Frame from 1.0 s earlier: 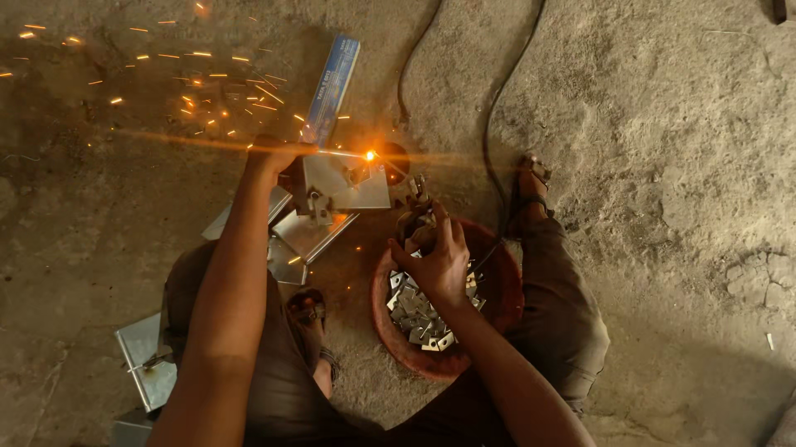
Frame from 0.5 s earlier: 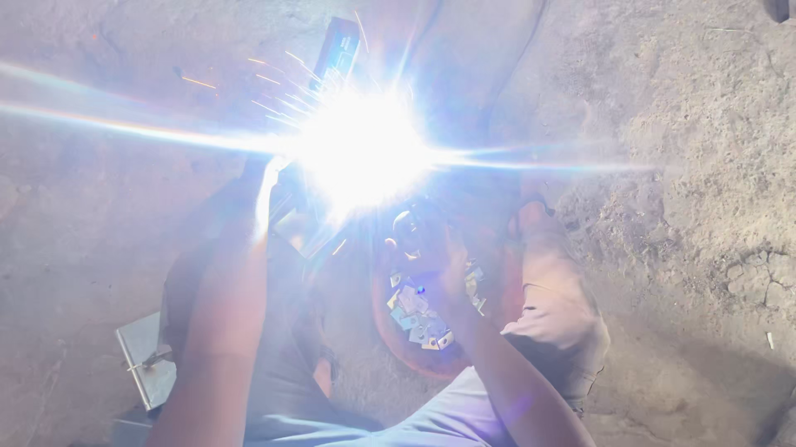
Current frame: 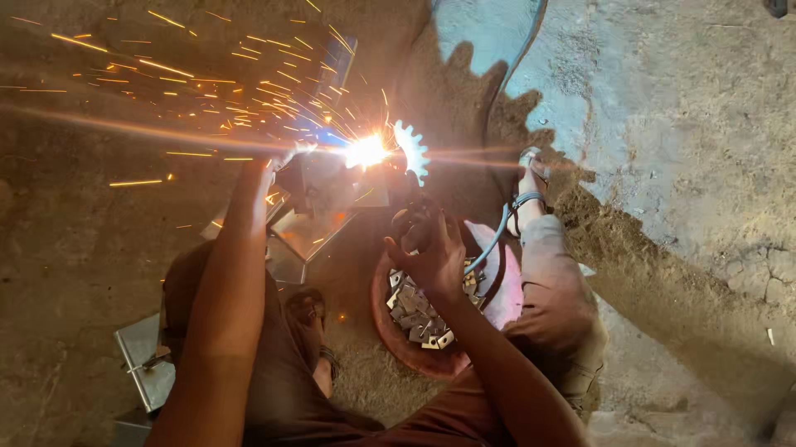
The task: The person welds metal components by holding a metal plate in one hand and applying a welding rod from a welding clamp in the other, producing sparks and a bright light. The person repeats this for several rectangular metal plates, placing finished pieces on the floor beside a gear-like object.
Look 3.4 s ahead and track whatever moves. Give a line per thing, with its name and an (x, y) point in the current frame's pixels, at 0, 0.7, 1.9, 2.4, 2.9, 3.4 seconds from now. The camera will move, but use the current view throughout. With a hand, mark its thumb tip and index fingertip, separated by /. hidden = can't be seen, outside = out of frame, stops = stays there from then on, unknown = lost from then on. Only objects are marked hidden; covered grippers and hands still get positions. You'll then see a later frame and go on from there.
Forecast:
rectangular metal plate with brackets: (345, 181) (343, 180) (342, 181) (375, 230) (324, 79) outside
welding clamp with rod: (419, 220) (414, 215) (473, 184) (499, 168) (521, 161) (505, 168)
left hand: (310, 144)/(300, 141) (312, 143)/(304, 147) (320, 145)/(300, 157) (368, 228)/(360, 218) (303, 41)/(249, 15) outside
right hand: (390, 239)/(422, 195) (390, 242)/(430, 196) (438, 200)/(501, 174) (471, 180)/(531, 165) (491, 167)/(549, 159) (475, 175)/(536, 165)

